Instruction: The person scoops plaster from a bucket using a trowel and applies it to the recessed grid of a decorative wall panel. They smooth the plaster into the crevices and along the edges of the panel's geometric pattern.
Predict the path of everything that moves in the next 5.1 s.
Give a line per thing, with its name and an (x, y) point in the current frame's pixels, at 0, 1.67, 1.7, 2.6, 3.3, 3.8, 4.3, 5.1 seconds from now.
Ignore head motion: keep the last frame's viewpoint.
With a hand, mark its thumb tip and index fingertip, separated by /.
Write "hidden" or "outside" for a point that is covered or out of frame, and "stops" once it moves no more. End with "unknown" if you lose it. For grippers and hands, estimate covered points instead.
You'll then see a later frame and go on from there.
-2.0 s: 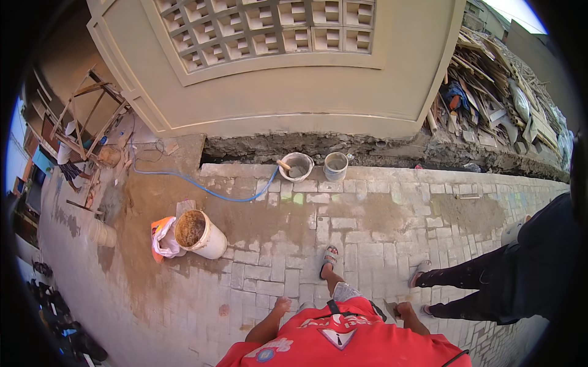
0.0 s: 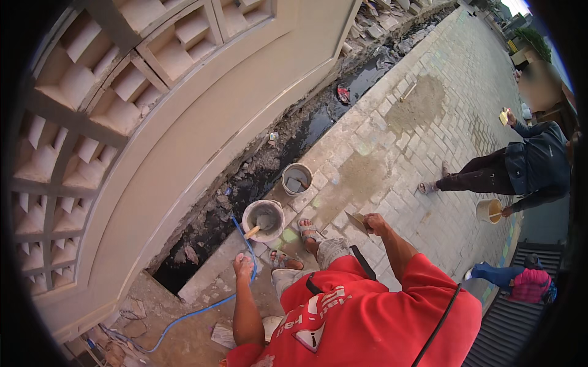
rectangular plastering trowel: (359, 222) (278, 209) (276, 212) (272, 214) (276, 209) (275, 213) (278, 209) (272, 216)
wooden-handled mixing trowel: (254, 230) (252, 219) (252, 219) (253, 226) stops
left hand: (246, 257)/(242, 255) (253, 230)/(251, 225) (253, 229)/(251, 224) (255, 225)/(243, 225) (255, 223)/(248, 221) (256, 222)/(250, 220) (250, 224)/(244, 223) (249, 223)/(245, 222)
right hand: (361, 223)/(359, 220) (280, 204)/(277, 202) (278, 207)/(274, 205) (273, 210)/(270, 210) (272, 207)/(272, 206) (270, 204)/(271, 208) (275, 200)/(275, 204) (264, 210)/(266, 213)

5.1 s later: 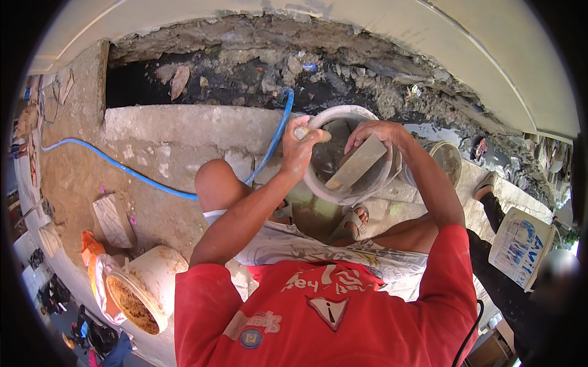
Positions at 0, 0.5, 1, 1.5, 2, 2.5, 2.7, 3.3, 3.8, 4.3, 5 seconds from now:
rectangular plastering trowel: (356, 164) (420, 179) (446, 172) (442, 172) (438, 170) (458, 190) (467, 163) hidden hidden hidden hidden
left hand: (319, 130)/(309, 119) (288, 116)/(286, 111) (275, 117)/(272, 109) (281, 121)/(277, 111) (279, 118)/(277, 110) (274, 112)/(271, 103) (253, 109)/(247, 100) (170, 238)/(168, 228) unknown
right hand: (360, 144)/(351, 150) (442, 173)/(426, 162) (458, 177)/(454, 177) (453, 178)/(448, 175) (448, 176)/(444, 172) (467, 197)/(461, 184) (474, 178)/(470, 161) unknown

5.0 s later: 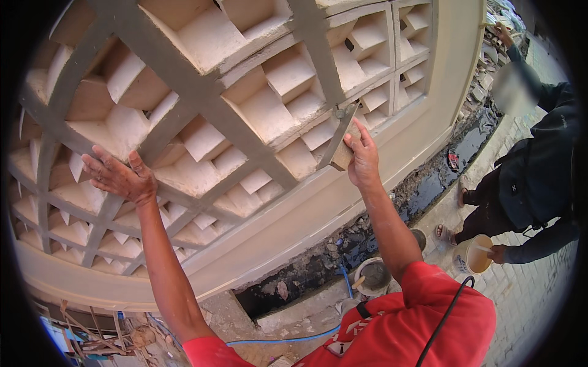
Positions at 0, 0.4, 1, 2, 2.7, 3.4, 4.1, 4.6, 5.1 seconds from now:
rectangular plastering trowel: (339, 138) (321, 132) (344, 137) (349, 159) (343, 142) (333, 150) (325, 156) (359, 152) (363, 136)
right hand: (346, 134)/(349, 117) (324, 131)/(336, 116) (347, 135)/(351, 118) (347, 153)/(346, 137) (342, 141)/(345, 126) (338, 145)/(341, 125) (330, 149)/(332, 128) (362, 150)/(354, 132) (370, 127)/(358, 111)

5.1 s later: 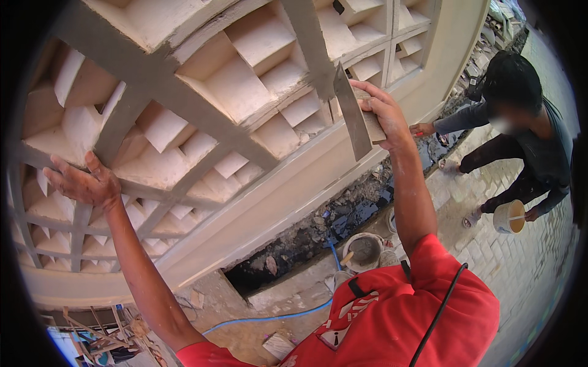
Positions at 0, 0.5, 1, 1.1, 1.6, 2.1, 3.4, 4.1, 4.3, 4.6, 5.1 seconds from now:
rectangular plastering trowel: (355, 112) (367, 87) (387, 84) (369, 113) (326, 127) (312, 144) (324, 121) (317, 135) (317, 111) (327, 108) (310, 109)
right hand: (364, 102)/(349, 82) (376, 86)/(358, 61) (396, 87)/(380, 65) (381, 110)/(368, 87) (334, 123)/(339, 107) (319, 138)/(325, 122) (326, 122)/(331, 102) (322, 133)/(326, 109) (321, 118)/(325, 94) (329, 114)/(335, 91) (317, 112)/(326, 92)

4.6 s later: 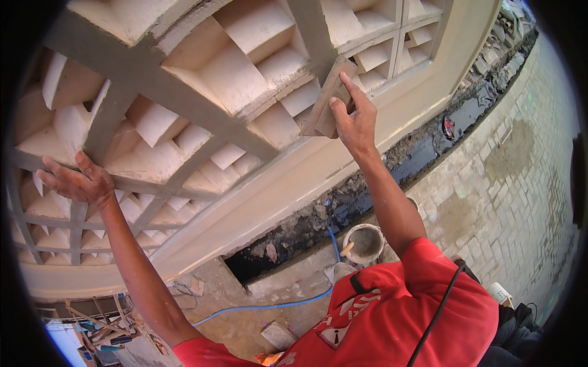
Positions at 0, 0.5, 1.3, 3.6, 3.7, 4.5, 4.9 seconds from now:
rectangular plastering trowel: (329, 98) (311, 98) (324, 136) (358, 119) (357, 119) (354, 109) (352, 112)
left hand: (79, 148)/(45, 155) (80, 147)/(45, 154) (79, 148)/(45, 154) (75, 161)/(42, 164) stops
right hand: (331, 104)/(338, 80) (318, 101)/(328, 81) (331, 135)/(337, 116) (368, 110)/(352, 103) (367, 110)/(351, 104) (356, 106)/(340, 100) (356, 107)/(340, 99)

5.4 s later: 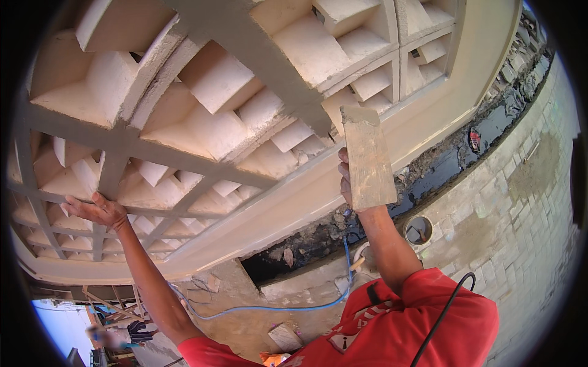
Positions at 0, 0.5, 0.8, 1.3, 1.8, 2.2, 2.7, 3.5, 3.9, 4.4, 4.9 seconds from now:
rectangular plastering trowel: (368, 158) (352, 174) (328, 167) (307, 144) (311, 155) (316, 152) (303, 152) (300, 152) (293, 158) (302, 157) (309, 129)
right hand: (367, 151)/(354, 143) (367, 171)/(355, 155) (337, 168)/(340, 146) (307, 148)/(327, 133) (316, 155)/(331, 140) (316, 155)/(329, 137) (308, 154)/(325, 133) (305, 152)/(321, 128) (299, 156)/(312, 129) (306, 155)/(317, 128) (312, 136)/(325, 108)

